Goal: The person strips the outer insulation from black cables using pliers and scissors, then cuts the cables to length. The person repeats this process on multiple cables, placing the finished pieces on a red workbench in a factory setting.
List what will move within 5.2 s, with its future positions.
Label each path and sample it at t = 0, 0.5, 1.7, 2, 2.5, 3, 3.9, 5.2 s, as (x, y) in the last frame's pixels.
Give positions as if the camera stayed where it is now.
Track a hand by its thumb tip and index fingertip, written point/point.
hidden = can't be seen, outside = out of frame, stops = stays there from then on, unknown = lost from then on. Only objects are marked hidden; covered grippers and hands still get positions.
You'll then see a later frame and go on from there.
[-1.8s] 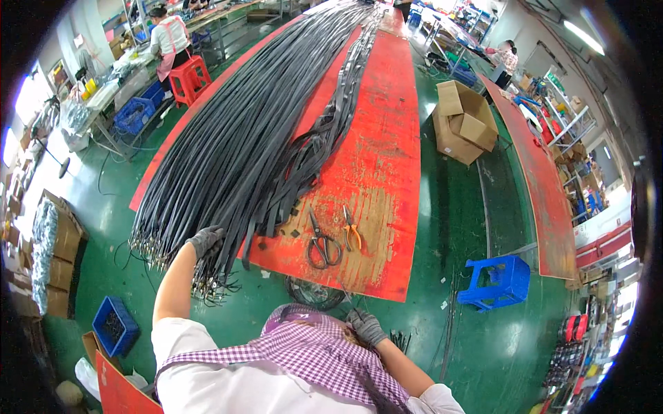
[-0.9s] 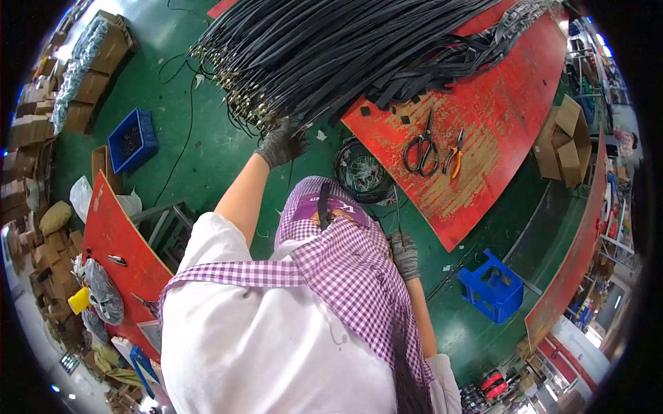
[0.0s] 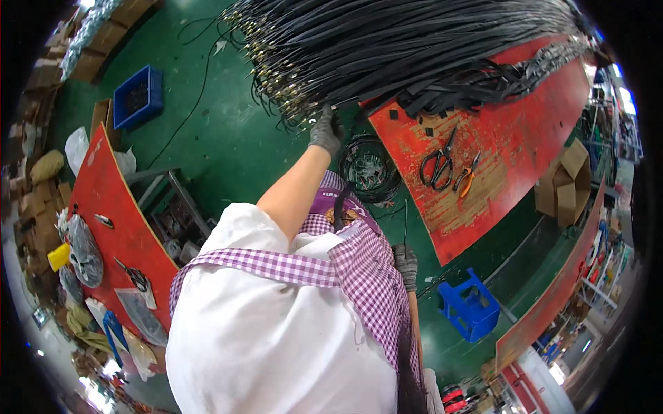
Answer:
flat black sleeve: hidden hidden hidden hidden hidden (521, 98) (560, 124) hidden
left hand: (327, 108)/(332, 114) (332, 108)/(334, 113) (411, 193)/(415, 192) (412, 147)/(413, 146) (415, 148)/(418, 141) (414, 149)/(418, 141) (410, 146)/(417, 136) (392, 303)/(390, 298)
right hand: (398, 248)/(392, 249) (399, 243)/(395, 245) (387, 221)/(394, 204) (404, 213)/(405, 207) (483, 114)/(476, 123) (501, 99)/(501, 109) (485, 175)/(484, 176) (327, 323)/(322, 320)

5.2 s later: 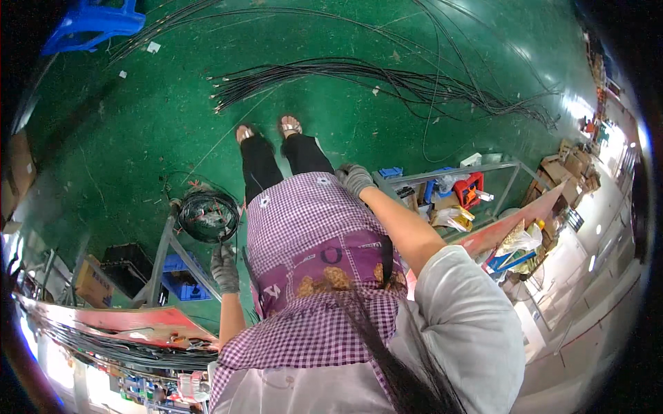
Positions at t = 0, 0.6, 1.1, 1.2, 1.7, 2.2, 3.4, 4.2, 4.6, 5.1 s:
black cable with ring terminal: hidden hidden hidden hidden (279, 74) (233, 121) (234, 116) (328, 156) (175, 363) (187, 387)
thin cable with metal rod and brass fitting: hidden hidden hidden hidden hidden (331, 23) (275, 27) (172, 283) hidden outside
left hand: (225, 246)/(225, 243) (238, 131)/(234, 128) (233, 114)/(235, 113) (235, 111)/(234, 108) (232, 118)/(225, 110) (206, 121)/(198, 114) (211, 128)/(216, 127) (196, 237)/(183, 227) (153, 325)/(140, 317) (149, 407)/(142, 406)
right hand: (338, 172)/(342, 169) (281, 81)/(287, 77) (271, 82)/(273, 76) (270, 84)/(272, 77) (271, 69)/(269, 66) (256, 120)/(253, 121) (259, 31)/(263, 32) (148, 303)/(143, 287) outside outside

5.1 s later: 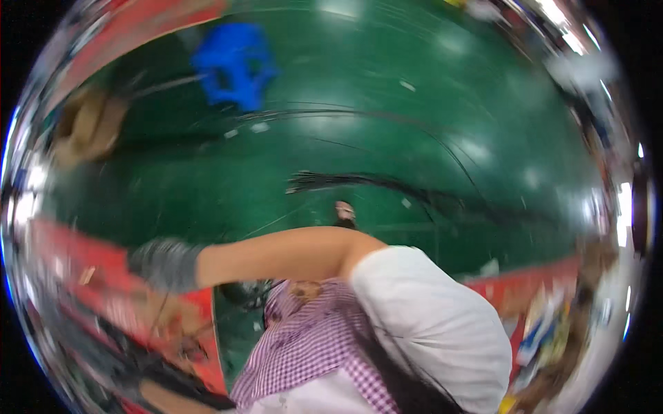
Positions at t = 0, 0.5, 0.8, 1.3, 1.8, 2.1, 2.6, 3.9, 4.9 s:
black cable with ring terminal: (180, 300) (163, 337) (160, 354) (177, 360) (208, 340) (227, 329) (239, 313) (246, 304) (208, 297)
thin cable with metal rod and brass fitting: (151, 221) (77, 331) (49, 330) (207, 274) (174, 285) (172, 289) (193, 274) (184, 235) (189, 303)
left hand: (92, 311)/(84, 304) (136, 335)/(136, 326) (130, 352)/(126, 340) (145, 358)/(149, 346) (173, 326)/(183, 312) (194, 308)/(207, 300) (211, 294)/(204, 279) (216, 279)/(209, 258) (215, 303)/(194, 287)
right hand: (155, 273)/(144, 261) (93, 327)/(91, 323) (83, 329)/(71, 324) (210, 293)/(207, 292) (184, 303)/(181, 298) (179, 311)/(170, 298) (197, 309)/(184, 300) (188, 273)/(184, 261) (200, 313)/(196, 310)

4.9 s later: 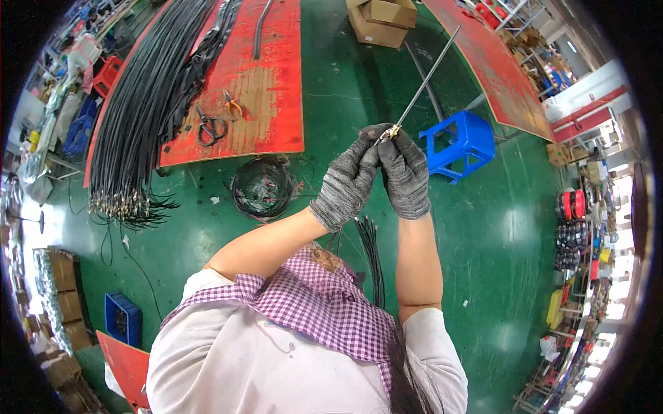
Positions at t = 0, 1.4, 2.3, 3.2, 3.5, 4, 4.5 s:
black scissors: (209, 127) (209, 127) (209, 127) (209, 127) (209, 127) (209, 127) (185, 136)
orange-handled pliers: (232, 106) (232, 106) (232, 106) (232, 106) (232, 106) (232, 106) (199, 118)
black cable with ring terminal: (375, 147) (271, 93) (250, 96) (233, 153) (219, 166) (209, 152) (209, 145)
thin cable with metal rod and brass fitting: (393, 131) (281, 76) (259, 81) (234, 137) (218, 152) (209, 143) (210, 136)
left hand: (375, 153)/(379, 135) (275, 111)/(280, 100) (250, 99)/(260, 91) (222, 149)/(221, 148) (218, 159)/(222, 161) (209, 150)/(212, 154) (210, 144)/(212, 146)
right hand: (386, 140)/(373, 136) (265, 93)/(274, 89) (250, 90)/(252, 90) (116, 331)/(115, 323) (190, 191)/(183, 180) (241, 119)/(248, 110) (214, 126)/(216, 122)

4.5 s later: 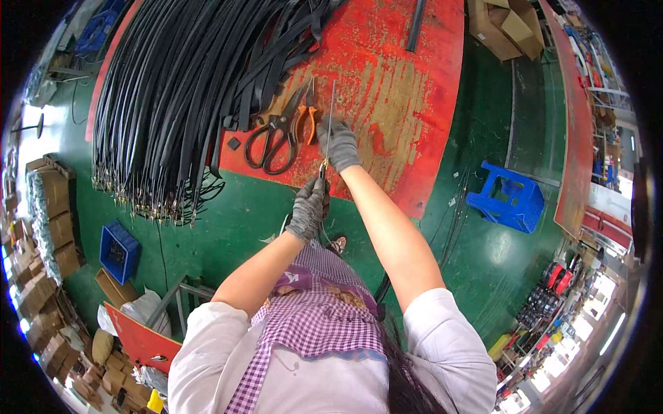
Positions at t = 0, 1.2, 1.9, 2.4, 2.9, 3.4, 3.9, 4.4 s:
flat black sleeve: (415, 25) (415, 25) (415, 25) (405, 69) (397, 86) (395, 113) stops
black cable with ring terminal: (321, 182) (398, 231) (404, 244) (319, 197) (324, 182) (333, 177) (371, 195) (365, 185)
thin cable with metal rod and brass fitting: (324, 166) (406, 209) (418, 229) (320, 179) (325, 167) (336, 163) (379, 153) (377, 146)
pull rod with green loop: hidden (463, 101) (463, 101) (463, 101) (372, 152) (380, 165) (383, 161) (384, 173)
left hand: (323, 181)/(326, 187) (408, 228)/(409, 237) (402, 242)/(405, 232) (320, 193)/(325, 199) (325, 182)/(329, 185) (333, 177)/(341, 183) (376, 169)/(380, 174) (382, 165)/(383, 169)
right hand: (323, 131)/(325, 124) (386, 269)/(383, 261) (415, 243)/(407, 237) (388, 122)/(400, 130) (387, 138)/(387, 142) (353, 256)/(350, 242) (387, 215)/(392, 196) (394, 193)/(398, 187)

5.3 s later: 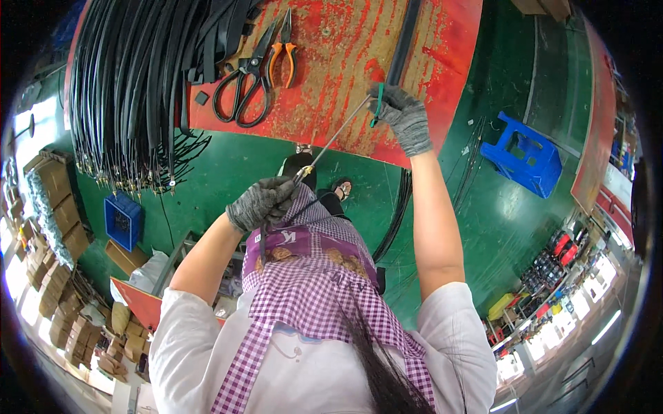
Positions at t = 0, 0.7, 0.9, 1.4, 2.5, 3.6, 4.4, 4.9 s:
flat black sleeve: (404, 39) (404, 39) (404, 39) (404, 39) (404, 39) (432, 36) (423, 17) (423, 25)
black cable with ring terminal: (285, 191) (353, 160) (358, 167) (374, 206) (395, 249) (382, 188) (388, 173) (397, 142)
thin cable with metal rod and brass fitting: (306, 172) (378, 157) (383, 166) (395, 206) (411, 256) (386, 173) (392, 157) (402, 122)
pull rod with green loop: (379, 101) (357, 116) (364, 121) (375, 131) (433, 150) (389, 133) (384, 106) (389, 108)
left hand: (291, 182)/(293, 194) (356, 163)/(361, 163) (363, 172)/(366, 172) (377, 211)/(384, 199) (374, 249)/(395, 244) (431, 41)/(424, 59) (430, 25)/(415, 41) (423, 35)/(414, 53)
right hand: (372, 105)/(374, 90) (364, 168)/(360, 155) (373, 177)/(368, 162) (388, 223)/(388, 197) (391, 265)/(397, 238) (371, 197)/(369, 193) (387, 168)/(376, 176) (400, 129)/(386, 139)

